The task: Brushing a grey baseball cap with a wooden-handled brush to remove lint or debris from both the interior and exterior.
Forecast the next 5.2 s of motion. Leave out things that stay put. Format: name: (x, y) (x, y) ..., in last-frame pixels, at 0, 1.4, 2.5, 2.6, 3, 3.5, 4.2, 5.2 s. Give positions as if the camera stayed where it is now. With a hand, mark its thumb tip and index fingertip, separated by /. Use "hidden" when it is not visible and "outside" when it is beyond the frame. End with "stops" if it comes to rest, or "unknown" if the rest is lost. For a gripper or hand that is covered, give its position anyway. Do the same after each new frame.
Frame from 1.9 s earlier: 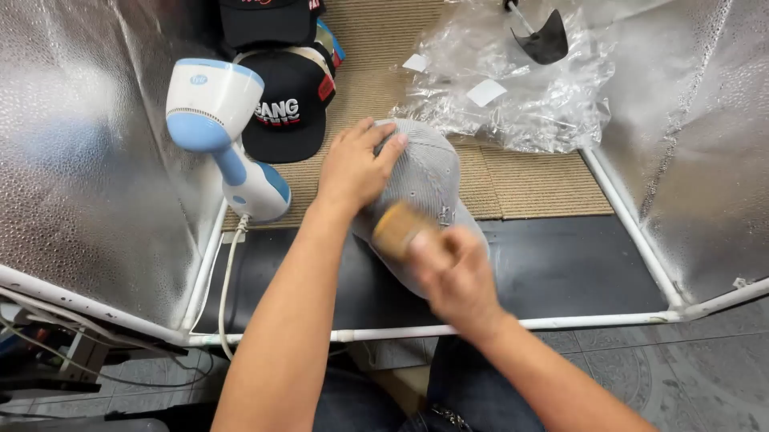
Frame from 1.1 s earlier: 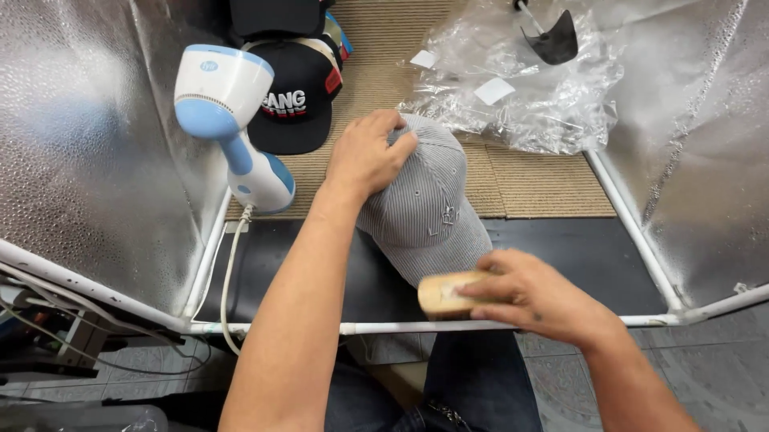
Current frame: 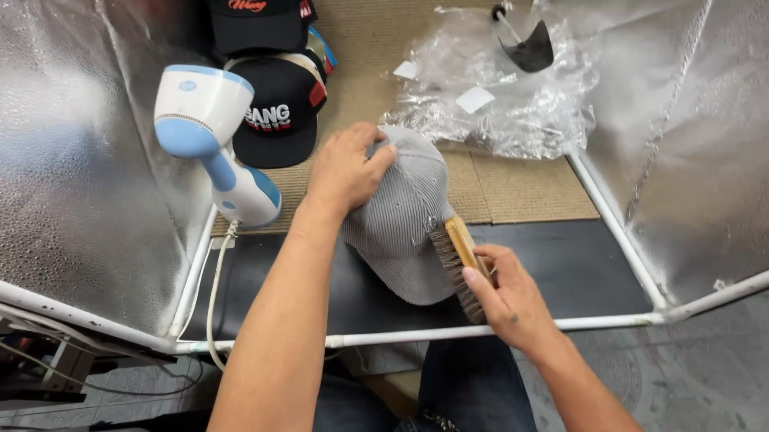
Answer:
grey corduroy baseball cap: (404, 214) (406, 217) (405, 218) (405, 203) (398, 229) (393, 218) (403, 228) (404, 235)
wooden-handled brush: (463, 262) (481, 245) (458, 198) (392, 243) (396, 192) (445, 151) (423, 258) (405, 233)
left hand: (394, 148)/(383, 142) (394, 149)/(383, 142) (387, 143)/(385, 146) (378, 137)/(381, 141) (378, 140)/(377, 140) (341, 188)/(315, 166) (393, 144)/(399, 138) (388, 145)/(398, 139)
right hand: (464, 273)/(474, 250) (482, 273)/(500, 245) (468, 230)/(473, 213) (419, 267)/(408, 250) (408, 229)/(408, 197) (459, 147)/(455, 137) (449, 276)/(441, 265) (427, 268)/(419, 240)

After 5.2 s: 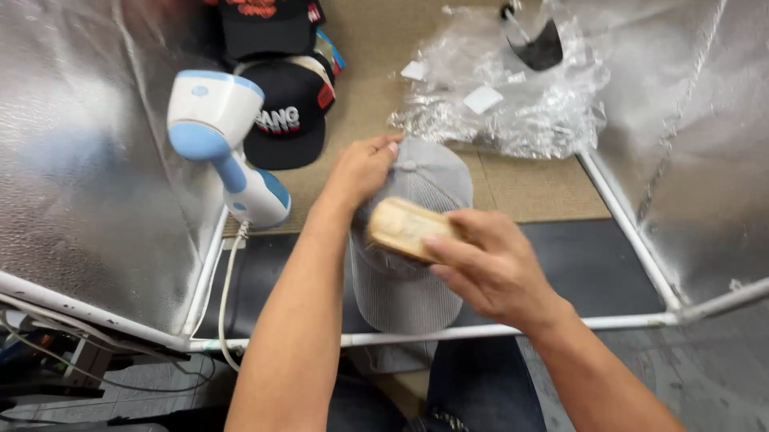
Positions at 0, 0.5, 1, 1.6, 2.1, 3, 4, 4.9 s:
wooden-handled brush: (411, 232) (481, 210) (495, 199) (474, 194) (495, 187) (421, 132) (424, 123) (388, 147)
left hand: (394, 145)/(404, 139) (389, 145)/(401, 136) (389, 147)/(399, 140) (389, 145)/(396, 139) (385, 143)/(391, 143) (445, 230)/(421, 193) stops
right hand: (433, 267)/(425, 239) (488, 225)/(498, 208) (506, 207)/(515, 191) (479, 192)/(478, 192) (509, 187)/(513, 179) (428, 124)/(418, 124) (438, 125)/(433, 111) (405, 147)/(396, 135)

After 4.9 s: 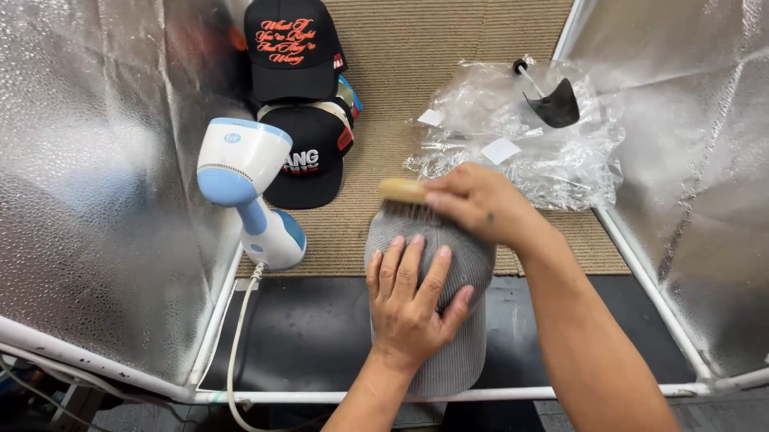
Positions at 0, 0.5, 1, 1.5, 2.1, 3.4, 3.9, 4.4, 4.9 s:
grey corduroy baseball cap: (437, 288) (437, 288) (440, 286) (437, 287) (439, 301) (426, 285) (424, 291) stops
wooden-handled brush: (412, 198) (444, 195) (514, 245) (458, 212) (453, 223) (355, 218) (357, 262) (340, 269) (356, 269)
left hand: (468, 287)/(447, 251) (466, 289)/(445, 252) (467, 290)/(447, 252) (468, 291)/(446, 251) (454, 248)/(435, 211) (352, 223)/(340, 228) (355, 273)/(355, 265) (333, 301)/(324, 263) (354, 279)/(348, 260)
right hand: (431, 199)/(420, 186) (464, 213)/(456, 193) (529, 247)/(531, 227) (475, 230)/(473, 206) (468, 243)/(467, 212) (451, 268)/(473, 236) stops

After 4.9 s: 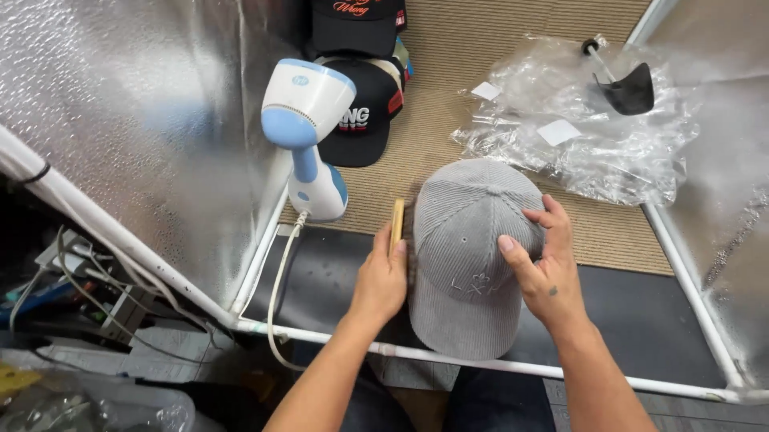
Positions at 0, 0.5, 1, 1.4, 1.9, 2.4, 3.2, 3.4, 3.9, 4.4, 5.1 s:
grey corduroy baseball cap: (472, 258) (472, 256) (472, 256) (471, 254) (470, 254) (472, 253) (490, 259) (485, 252) (488, 259) (487, 255) (472, 243)
wooden-handled brush: (400, 230) (396, 187) (394, 222) (409, 176) (439, 166) (458, 149) (481, 193) (500, 153) (452, 177) (491, 157) (534, 187)
left hand: (399, 239)/(391, 221) (411, 203)/(394, 179) (394, 232)/(385, 222) (409, 185)/(395, 170) (433, 168)/(432, 177) (448, 149)/(450, 155) (495, 266)/(461, 215) (500, 273)/(471, 223) (500, 275)/(471, 227) (500, 276)/(472, 226) (448, 255)/(401, 225)
right hand: (502, 241)/(527, 216) (499, 242)/(525, 216) (500, 242)/(526, 217) (478, 260)/(494, 226) (478, 260)/(495, 229) (479, 260)/(497, 228) (515, 214)/(503, 184) (521, 153)/(513, 146) (473, 180)/(462, 161) (517, 163)/(503, 162) (551, 192)/(542, 180)

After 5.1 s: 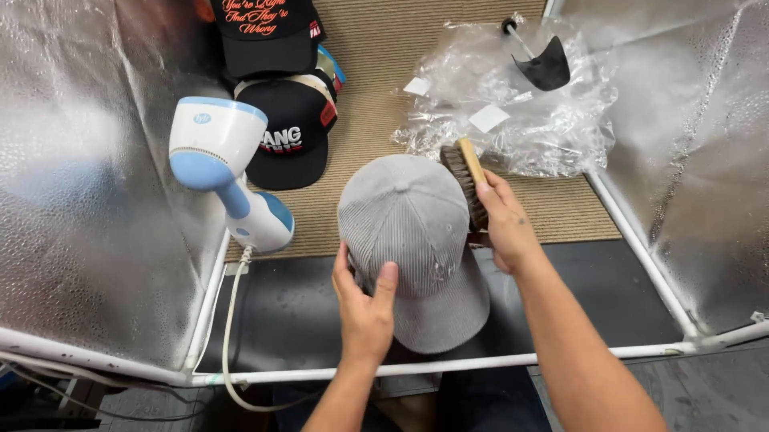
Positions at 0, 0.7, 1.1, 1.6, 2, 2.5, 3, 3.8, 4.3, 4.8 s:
wooden-handled brush: (466, 180) (486, 196) (412, 222) (369, 327) (505, 263) (462, 268) (458, 173) (507, 251) (511, 245) (511, 245)
left hand: (388, 268)/(342, 244) (365, 178)/(376, 165) (363, 176)/(376, 165) (364, 177)/(378, 167) (364, 174)/(376, 162) (364, 176)/(376, 164) (363, 174)/(374, 162) (358, 231)/(328, 221) (366, 216)/(340, 220) (351, 199)/(342, 211)
right hand: (481, 183)/(475, 170) (504, 200)/(501, 176) (425, 260)/(420, 238) (387, 347)/(370, 336) (521, 301)/(524, 268) (475, 287)/(477, 256) (474, 176)/(471, 162) (493, 190)/(498, 184) (443, 174)/(461, 178) (432, 173)/(442, 186)

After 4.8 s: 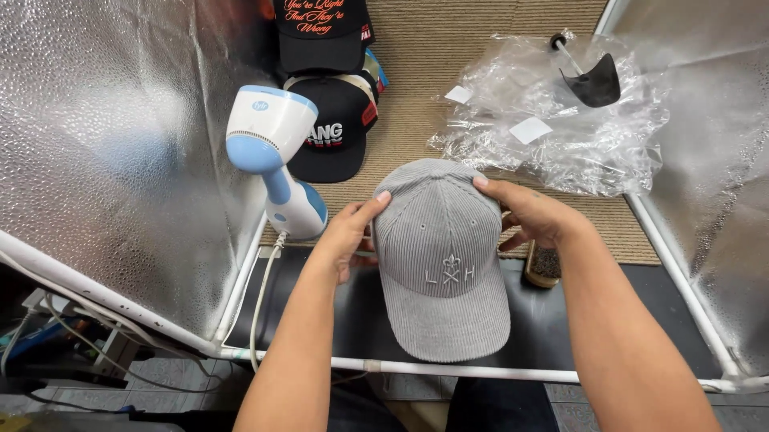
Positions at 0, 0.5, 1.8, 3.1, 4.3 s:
grey corduroy baseball cap: (441, 258) (441, 246) (436, 161) (438, 267) (429, 284)
pale curved cap insert strip: hidden hidden hidden (428, 267) (543, 147)
left hand: (387, 193)/(375, 206) (401, 202)/(374, 169) (387, 140)/(379, 152) (378, 298)/(378, 280) (366, 324)/(363, 311)
right hand: (471, 175)/(476, 190) (466, 189)/(472, 153) (471, 125)/(494, 133) (448, 223)/(451, 216) (548, 115)/(541, 81)

